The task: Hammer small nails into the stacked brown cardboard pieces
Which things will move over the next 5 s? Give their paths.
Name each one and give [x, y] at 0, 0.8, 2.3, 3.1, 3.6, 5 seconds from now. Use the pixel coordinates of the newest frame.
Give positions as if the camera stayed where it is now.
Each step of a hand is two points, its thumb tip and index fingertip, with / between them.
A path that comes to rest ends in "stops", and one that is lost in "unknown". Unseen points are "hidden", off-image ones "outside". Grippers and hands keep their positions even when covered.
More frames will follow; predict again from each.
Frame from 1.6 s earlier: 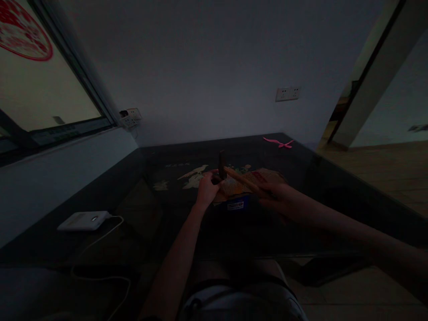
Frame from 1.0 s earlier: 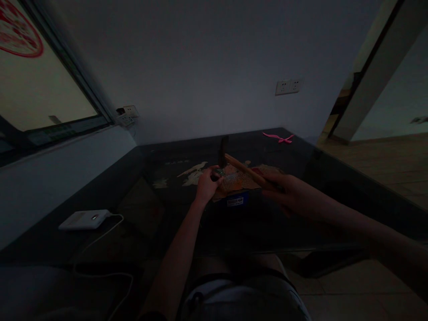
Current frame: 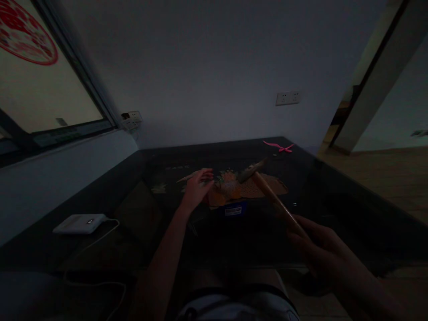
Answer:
claw hammer with wooden handle: [270, 195] [292, 220] [286, 218] [254, 172] [249, 179] [253, 180]
left hand: [213, 182]/[212, 172] [196, 220]/[197, 218] [226, 181]/[225, 181] [225, 185]/[224, 183] [224, 186]/[224, 183] [211, 180]/[210, 174]
right hand: [288, 233]/[278, 217] [309, 271]/[299, 250] [301, 262]/[292, 244] [268, 204]/[258, 190] [264, 205]/[253, 198] [262, 205]/[255, 193]

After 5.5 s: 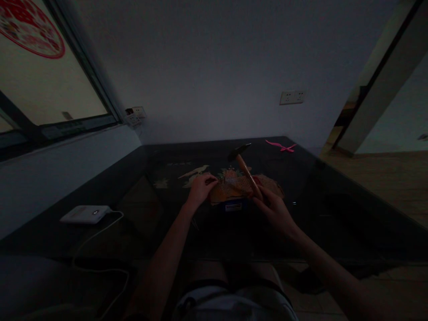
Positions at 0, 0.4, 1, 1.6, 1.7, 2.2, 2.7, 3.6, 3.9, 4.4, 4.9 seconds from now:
claw hammer with wooden handle: [249, 176] [249, 176] [243, 168] [239, 179] [241, 180] [240, 178] [241, 178] [241, 184] [242, 177] [241, 179] [246, 178]
right hand: [254, 199]/[249, 194] [253, 198]/[249, 193] [255, 194]/[246, 185] [252, 200]/[242, 194] [252, 200]/[242, 196] [252, 199]/[243, 194] [252, 199]/[243, 193] [252, 203]/[244, 199] [254, 199]/[246, 195] [254, 201]/[245, 196] [259, 201]/[249, 194]

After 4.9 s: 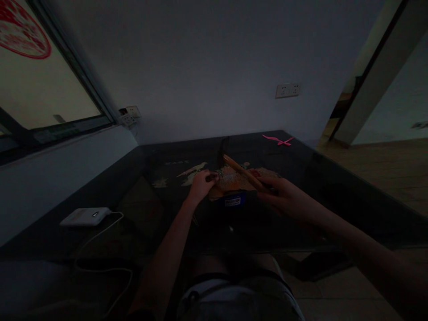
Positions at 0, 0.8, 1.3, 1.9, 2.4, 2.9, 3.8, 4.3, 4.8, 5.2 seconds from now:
claw hammer with wooden handle: [243, 172] [243, 176] [244, 180] [261, 179] [261, 184] [254, 184] [254, 184] [276, 195] [282, 200] [283, 198]
left hand: [217, 179]/[218, 177] [224, 177]/[224, 177] [224, 179]/[224, 178] [221, 179]/[222, 177] [220, 178]/[221, 177] [221, 179]/[221, 177] [223, 179]/[223, 178] [195, 200]/[196, 199] [202, 205]/[203, 203] [191, 180]/[191, 177]
right hand: [257, 194]/[247, 188] [260, 197]/[250, 192] [260, 200]/[251, 195] [273, 203]/[265, 193] [270, 207]/[266, 195] [263, 206]/[258, 195] [263, 206]/[257, 195] [284, 224]/[279, 208] [292, 232]/[285, 214] [291, 230]/[285, 213]

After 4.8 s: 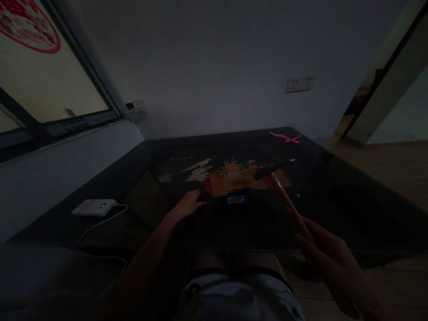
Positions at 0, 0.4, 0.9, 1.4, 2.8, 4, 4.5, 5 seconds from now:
claw hammer with wooden handle: [287, 201] [288, 198] [279, 196] [279, 195] [251, 174] [257, 176] [256, 181] [245, 176]
small metal nail: hidden [192, 173] [229, 167] [229, 170] [227, 174] stops
left hand: [205, 201]/[206, 199] [194, 176]/[195, 173] [229, 166]/[228, 165] [230, 171]/[229, 170] [229, 177]/[228, 171] [227, 177]/[227, 167] [223, 175]/[225, 173] [222, 177]/[222, 174]
right hand: [297, 234]/[290, 215] [295, 231]/[290, 213] [288, 229]/[282, 212] [287, 227]/[282, 211] [267, 200]/[258, 192] [269, 203]/[260, 191] [267, 205]/[260, 194] [258, 201]/[250, 191]

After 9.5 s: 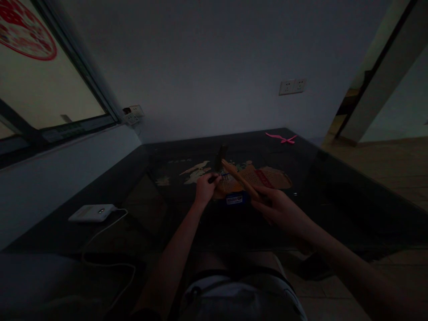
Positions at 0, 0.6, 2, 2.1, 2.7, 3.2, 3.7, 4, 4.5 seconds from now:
claw hammer with wooden handle: [240, 179] [240, 178] [240, 177] [245, 176] [273, 184] [283, 186] [283, 188] [281, 191] [262, 177]
small metal nail: hidden hidden hidden hidden hidden hidden [193, 192] [191, 181] [228, 166]
left hand: [220, 178]/[220, 178] [220, 178]/[220, 178] [220, 179]/[221, 178] [221, 179]/[221, 178] [201, 186]/[202, 185] [195, 206]/[196, 207] [193, 193]/[192, 193] [191, 182]/[190, 180] [226, 168]/[226, 165]
right hand: [252, 203]/[243, 194] [254, 199]/[245, 191] [258, 199]/[248, 194] [261, 200]/[250, 192] [285, 212]/[277, 198] [293, 216]/[285, 201] [294, 216]/[286, 200] [290, 218]/[282, 203] [272, 201]/[266, 193]

